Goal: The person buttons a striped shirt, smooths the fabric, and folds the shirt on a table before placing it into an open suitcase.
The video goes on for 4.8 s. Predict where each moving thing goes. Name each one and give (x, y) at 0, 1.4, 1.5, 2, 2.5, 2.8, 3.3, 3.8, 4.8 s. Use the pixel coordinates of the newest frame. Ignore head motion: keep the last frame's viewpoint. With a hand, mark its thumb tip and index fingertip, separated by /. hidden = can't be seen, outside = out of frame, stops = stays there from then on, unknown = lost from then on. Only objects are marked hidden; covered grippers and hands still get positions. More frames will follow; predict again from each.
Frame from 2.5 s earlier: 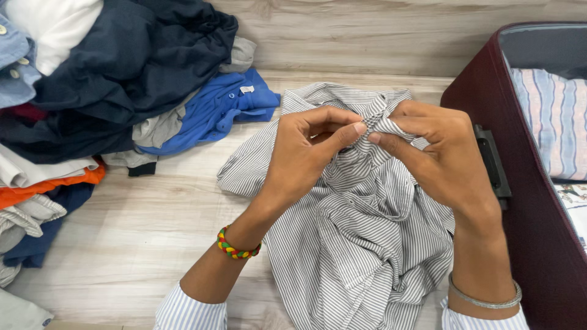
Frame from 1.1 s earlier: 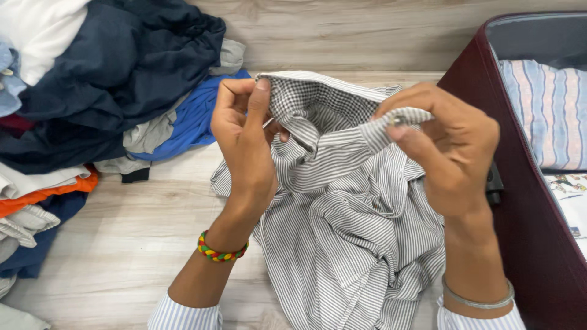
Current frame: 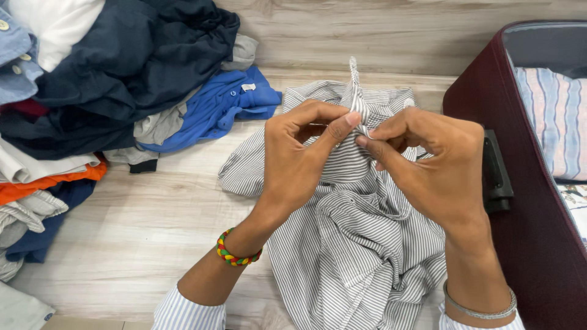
left hand: (353, 120)/(356, 118) (351, 121)/(345, 132) (351, 122)/(344, 130) (367, 139)/(367, 126) (363, 141)/(363, 134) (328, 114)/(329, 109) (366, 149)/(370, 126) (358, 136)/(369, 118) (349, 124)/(354, 102)
right hand: (363, 136)/(371, 135) (359, 133)/(365, 131) (357, 138)/(369, 136) (383, 129)/(388, 148) (380, 146)/(383, 151) (362, 175)/(361, 171) (386, 145)/(393, 125) (405, 134)/(408, 118) (378, 152)/(384, 135)

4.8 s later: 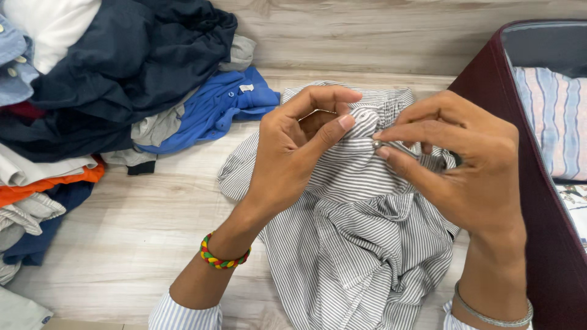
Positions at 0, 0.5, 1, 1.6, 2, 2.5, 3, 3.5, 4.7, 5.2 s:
grey and white striped shirt: (352, 202) (353, 199) (347, 196) (346, 193) (341, 194) (339, 198) (337, 197) (334, 196) (338, 195) (339, 193)
left hand: (351, 124)/(356, 101) (325, 108)/(333, 94) (261, 83)/(254, 64) (300, 131)/(286, 112) (293, 123)/(280, 115) (313, 138)/(300, 119) (304, 133)/(294, 122) (254, 108)/(259, 116) (292, 116)/(286, 102) (311, 127)/(309, 115)
right hand: (380, 152)/(386, 134) (385, 163)/(388, 112) (396, 135)/(411, 114) (366, 142)/(383, 115) (364, 143)/(369, 129) (361, 149)/(339, 142) (355, 140)/(359, 130) (399, 119)/(395, 116) (393, 122)/(419, 113) (367, 131)/(373, 125)

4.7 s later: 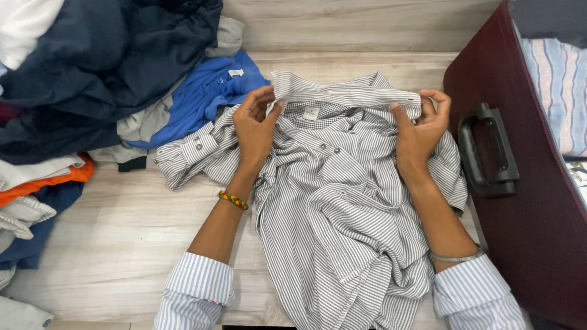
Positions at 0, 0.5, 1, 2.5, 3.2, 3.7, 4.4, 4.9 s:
grey and white striped shirt: (336, 188) (337, 186) (352, 190) (341, 191) stops
left hand: (283, 103)/(275, 87) (304, 114)/(301, 101) (344, 135)/(346, 122) (338, 134)/(334, 129) (336, 133)/(337, 127) (336, 135)/(345, 121) (335, 131)/(338, 121) (333, 132)/(339, 121)
right hand: (392, 104)/(420, 93) (365, 116)/(371, 109) (351, 131)/(353, 122) (343, 133)/(348, 127) (339, 136)/(343, 125) (341, 131)/(348, 121) stops

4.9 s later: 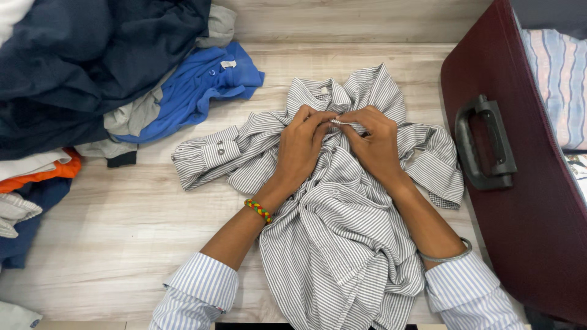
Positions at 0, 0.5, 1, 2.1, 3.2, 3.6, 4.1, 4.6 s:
left hand: (328, 125)/(334, 113) (333, 129)/(330, 119) (335, 128)/(332, 118) (309, 124)/(306, 101) (332, 124)/(332, 119) (328, 123)/(326, 117) (329, 120)/(323, 111) (325, 123)/(324, 105)

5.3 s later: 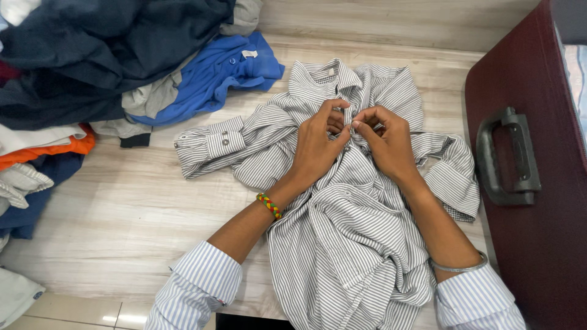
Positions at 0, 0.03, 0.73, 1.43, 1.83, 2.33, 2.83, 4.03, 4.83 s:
left hand: (349, 130)/(348, 104) (349, 130)/(348, 105) (347, 130)/(348, 105) (332, 104)/(325, 107) (335, 145)/(337, 136) (349, 121)/(350, 109) (355, 130)/(355, 120) (353, 134)/(354, 119) (350, 129)/(349, 123)
right hand: (355, 124)/(356, 122) (355, 124)/(356, 122) (356, 126)/(354, 121) (351, 133)/(354, 124) (376, 112)/(382, 110) (370, 122)/(369, 118) (363, 123)/(362, 118) (357, 131)/(364, 120) (361, 126)/(360, 116)

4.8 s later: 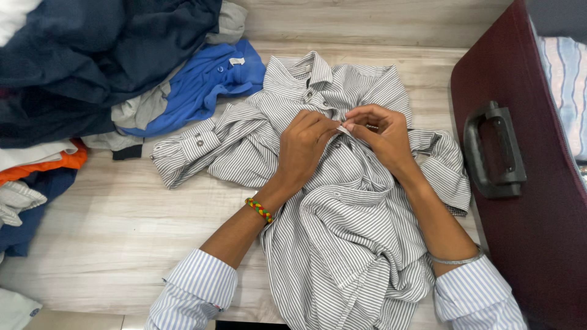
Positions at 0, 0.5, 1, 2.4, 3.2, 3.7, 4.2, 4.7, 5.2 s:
grey and white striped shirt: (334, 182) (333, 183) (333, 184) (331, 183) (324, 183) (307, 179) (305, 171) (301, 168) (300, 169)
left hand: (338, 131)/(336, 124) (334, 127)/(337, 120) (335, 130)/(338, 122) (335, 147)/(329, 139) (315, 140)/(310, 133) (309, 144)/(302, 134) (313, 155)/(313, 143) (314, 155)/(316, 146) (315, 156)/(318, 146)
right hand: (349, 126)/(347, 117) (345, 128)/(343, 119) (346, 131)/(343, 124) (343, 138)/(349, 117) (341, 109)/(340, 104) (343, 123)/(345, 121) (332, 146)/(332, 130) (323, 158)/(328, 139) (325, 153)/(330, 132)

